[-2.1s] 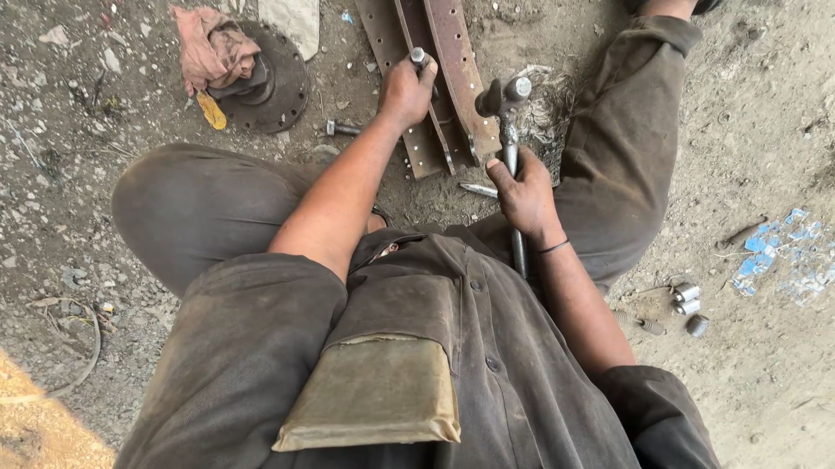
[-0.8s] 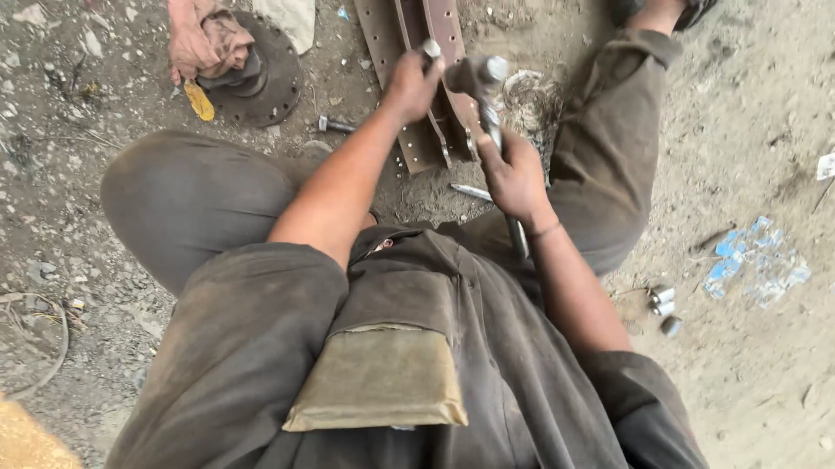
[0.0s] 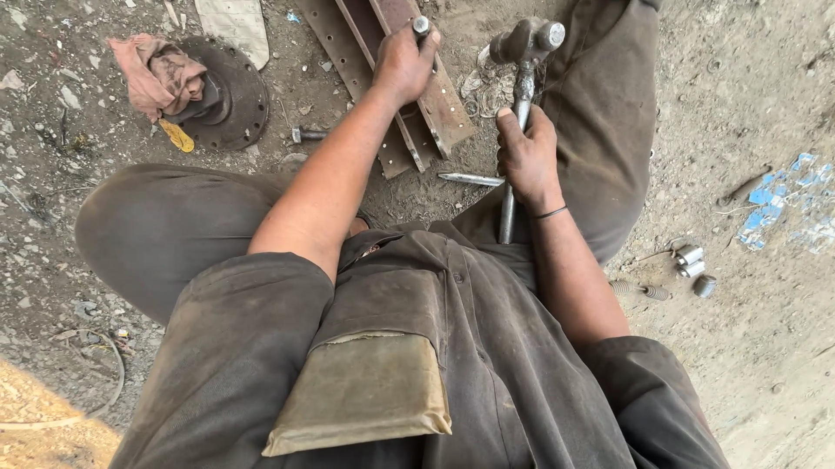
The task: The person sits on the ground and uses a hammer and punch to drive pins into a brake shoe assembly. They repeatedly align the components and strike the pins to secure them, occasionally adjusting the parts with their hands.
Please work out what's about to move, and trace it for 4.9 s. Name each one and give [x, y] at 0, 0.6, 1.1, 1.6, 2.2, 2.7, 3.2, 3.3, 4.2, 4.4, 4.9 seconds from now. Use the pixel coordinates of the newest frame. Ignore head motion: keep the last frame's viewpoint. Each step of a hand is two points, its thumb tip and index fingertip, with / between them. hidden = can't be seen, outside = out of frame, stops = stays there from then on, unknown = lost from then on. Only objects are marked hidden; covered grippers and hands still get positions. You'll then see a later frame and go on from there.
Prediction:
steel ball-peen hammer: [522, 99] [538, 67] [514, 69] [517, 79] [629, 14] [525, 77] [549, 91] [546, 91] [572, 28] [518, 109] [520, 98]
threaded steel bolt punch: [420, 39] [428, 39] [424, 37] [423, 37] [439, 42] [425, 38] [427, 37] [427, 41] [451, 48] [428, 47] outside
left hand: [436, 33]/[427, 51] [442, 47]/[439, 46] [436, 38]/[436, 39] [436, 35]/[435, 38] [450, 43]/[442, 21] [434, 33]/[430, 27] [444, 32]/[435, 48] [444, 34]/[435, 50] [467, 51]/[452, 44] [450, 31]/[435, 34] outside
right hand: [502, 109]/[505, 121] [521, 85]/[517, 93] [503, 83]/[495, 90] [505, 99]/[501, 109] [495, 51]/[507, 55] [508, 94]/[509, 113] [532, 98]/[529, 115] [529, 98]/[526, 115] [543, 78]/[545, 74] [504, 104]/[511, 116] [501, 116]/[506, 117]

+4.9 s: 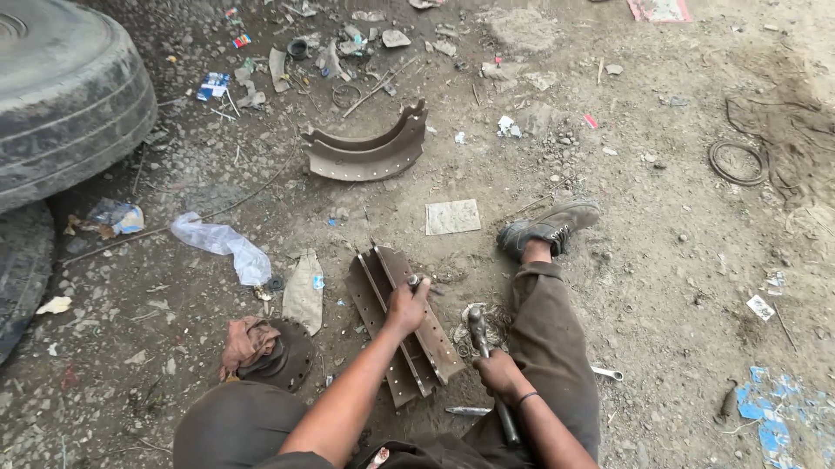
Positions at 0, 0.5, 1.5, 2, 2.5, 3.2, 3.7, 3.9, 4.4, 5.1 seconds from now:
steel ball-peen hammer: [484, 349] [479, 362] [475, 359] [472, 359] [468, 354] [470, 348] [488, 330] [474, 342] [482, 359] [482, 359]
threaded steel bolt punch: [415, 289] [374, 275] outside outside outside outside [379, 348] [392, 390] [396, 412] [343, 372]
rusty curved brake shoe: [402, 322] [402, 322] [402, 322] [402, 322] [402, 322] [402, 322] [402, 322] [402, 322] [391, 336] [374, 316]
left hand: [426, 280]/[424, 286] [396, 268]/[404, 273] outside outside outside outside [393, 336]/[386, 344] [403, 386]/[391, 392] [406, 413]/[401, 432] [351, 366]/[348, 379]
right hand: [473, 363]/[478, 365] [483, 387]/[479, 382] [469, 376]/[473, 374] [468, 373]/[470, 373] [468, 374]/[469, 374] [470, 374]/[472, 372] [492, 351]/[492, 350] [465, 371]/[467, 368] [451, 394]/[455, 404] [411, 369]/[410, 378]

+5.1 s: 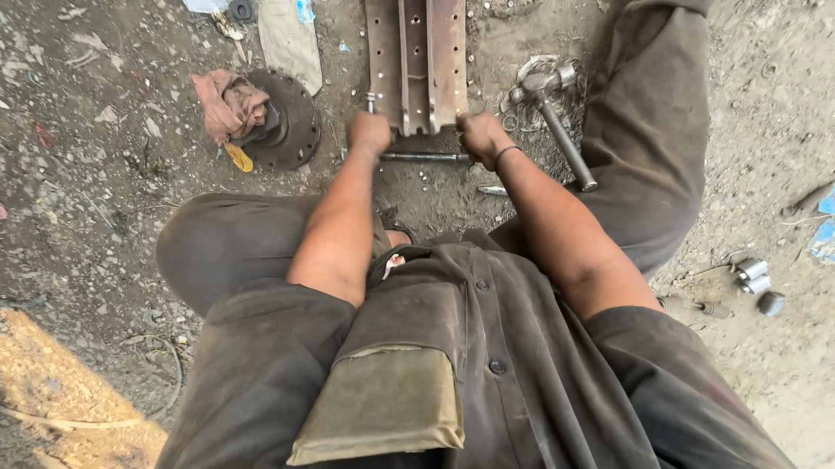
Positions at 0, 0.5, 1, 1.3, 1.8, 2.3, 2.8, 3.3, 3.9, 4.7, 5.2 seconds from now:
steel ball-peen hammer: [553, 117] [553, 117] [553, 117] [553, 117] [576, 117] [570, 121] [557, 142] [546, 160] [546, 158] [553, 149] [545, 73]
threaded steel bolt punch: [370, 112] [420, 133] [412, 128] [417, 121] [420, 87] [404, 66] [382, 58] [398, 71] [402, 72] [404, 67] [406, 62]
rusty curved brake shoe: [416, 39] [434, 54] [448, 61] [448, 44] [442, 91] stops
left hand: [380, 106]/[376, 120] [425, 130]/[416, 142] [424, 129]/[411, 141] [426, 123]/[412, 131] [428, 89]/[416, 88] [429, 55]/[428, 51] [399, 57]/[398, 48] [410, 68]/[417, 59] [414, 71]/[423, 67] stops
right hand: [459, 119]/[457, 130] [502, 119]/[501, 131] [498, 132]/[497, 150] [494, 125]/[507, 140] [561, 140]/[570, 135] [555, 166]/[551, 162] [538, 162]/[542, 173] [540, 170]/[541, 183] [539, 170]/[543, 180] [546, 155]/[546, 160] [537, 46]/[534, 15]

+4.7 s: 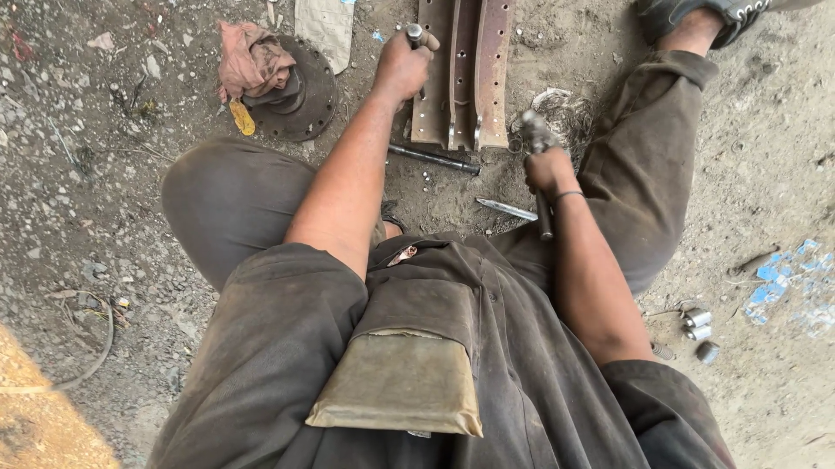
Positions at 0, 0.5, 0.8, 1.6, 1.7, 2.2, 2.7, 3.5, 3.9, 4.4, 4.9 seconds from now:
steel ball-peen hammer: [539, 159] [575, 56] [460, 61] [503, 164] [508, 161] [508, 164] [508, 166] [557, 117] [491, 78] [543, 136] [510, 163]
threaded steel bolt punch: [416, 50] [418, 46] [419, 63] [406, 42] [410, 63] [409, 70] [411, 65] [418, 62] [423, 70] [413, 71] [412, 77]
left hand: [424, 53]/[434, 49] [425, 53]/[431, 53] [427, 54]/[430, 50] [421, 33]/[423, 38] [422, 53]/[426, 58] [421, 63]/[426, 63] [422, 61]/[426, 61] [429, 65]/[428, 61] [430, 68]/[424, 67] [425, 58]/[420, 65] [424, 67]/[423, 79]
right hand: [532, 163]/[532, 168] [579, 24]/outside [460, 71]/[468, 81] [496, 171]/[503, 181] [499, 168]/[504, 180] [495, 174]/[503, 175] [491, 177]/[503, 178] [547, 129]/[546, 145] [474, 99]/[488, 88] [526, 147]/[532, 157] [503, 171]/[512, 177]

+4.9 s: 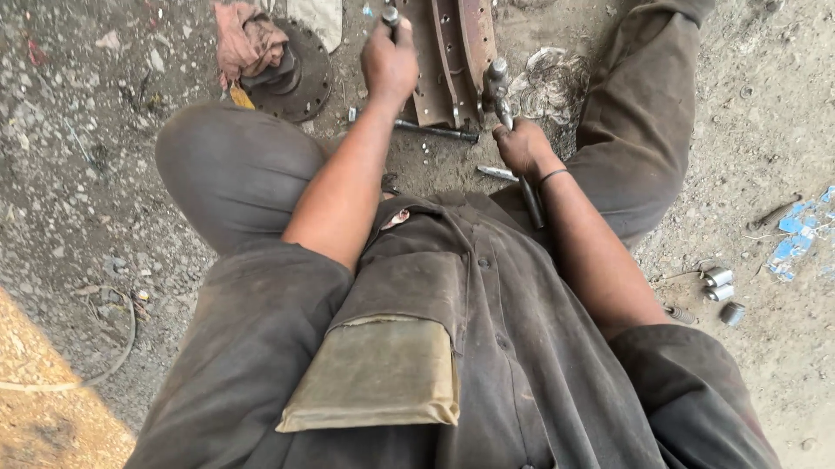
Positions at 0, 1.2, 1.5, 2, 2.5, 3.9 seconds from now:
steel ball-peen hammer: [506, 117] [506, 113] [507, 112] [515, 99] hidden [506, 134]
threaded steel bolt punch: [393, 31] [408, 57] [409, 57] [412, 54] [412, 40] [448, 56]
left hand: [405, 18]/[406, 32] [409, 26]/[412, 41] [410, 26]/[411, 42] [416, 26]/[417, 41] [423, 34]/[419, 44] [455, 53]/[448, 57]
right hand: [498, 126]/[510, 134] [496, 123]/[505, 125] [497, 123]/[504, 124] [501, 96]/[511, 111] unknown

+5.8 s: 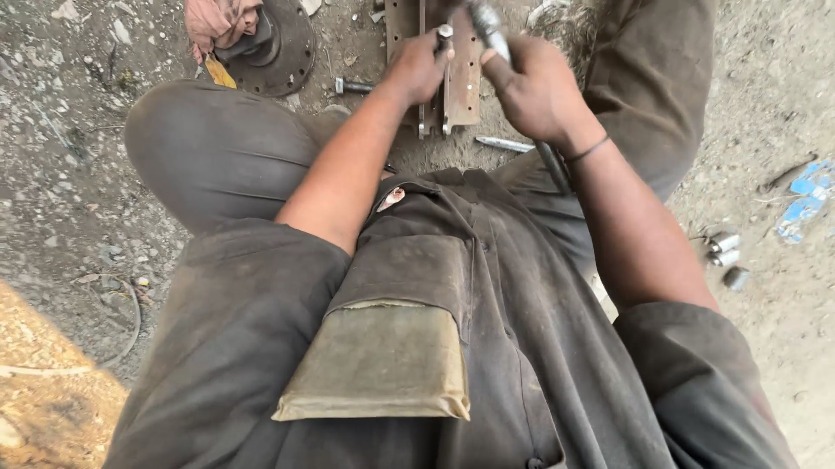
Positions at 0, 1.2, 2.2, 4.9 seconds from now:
steel ball-peen hammer: [501, 52] hidden [519, 70] [567, 58]
threaded steel bolt punch: [444, 46] [444, 67] [421, 31] outside
left hand: [450, 50]/[442, 45] [449, 74]/[449, 64] [431, 32]/[418, 16] [474, 0]/outside

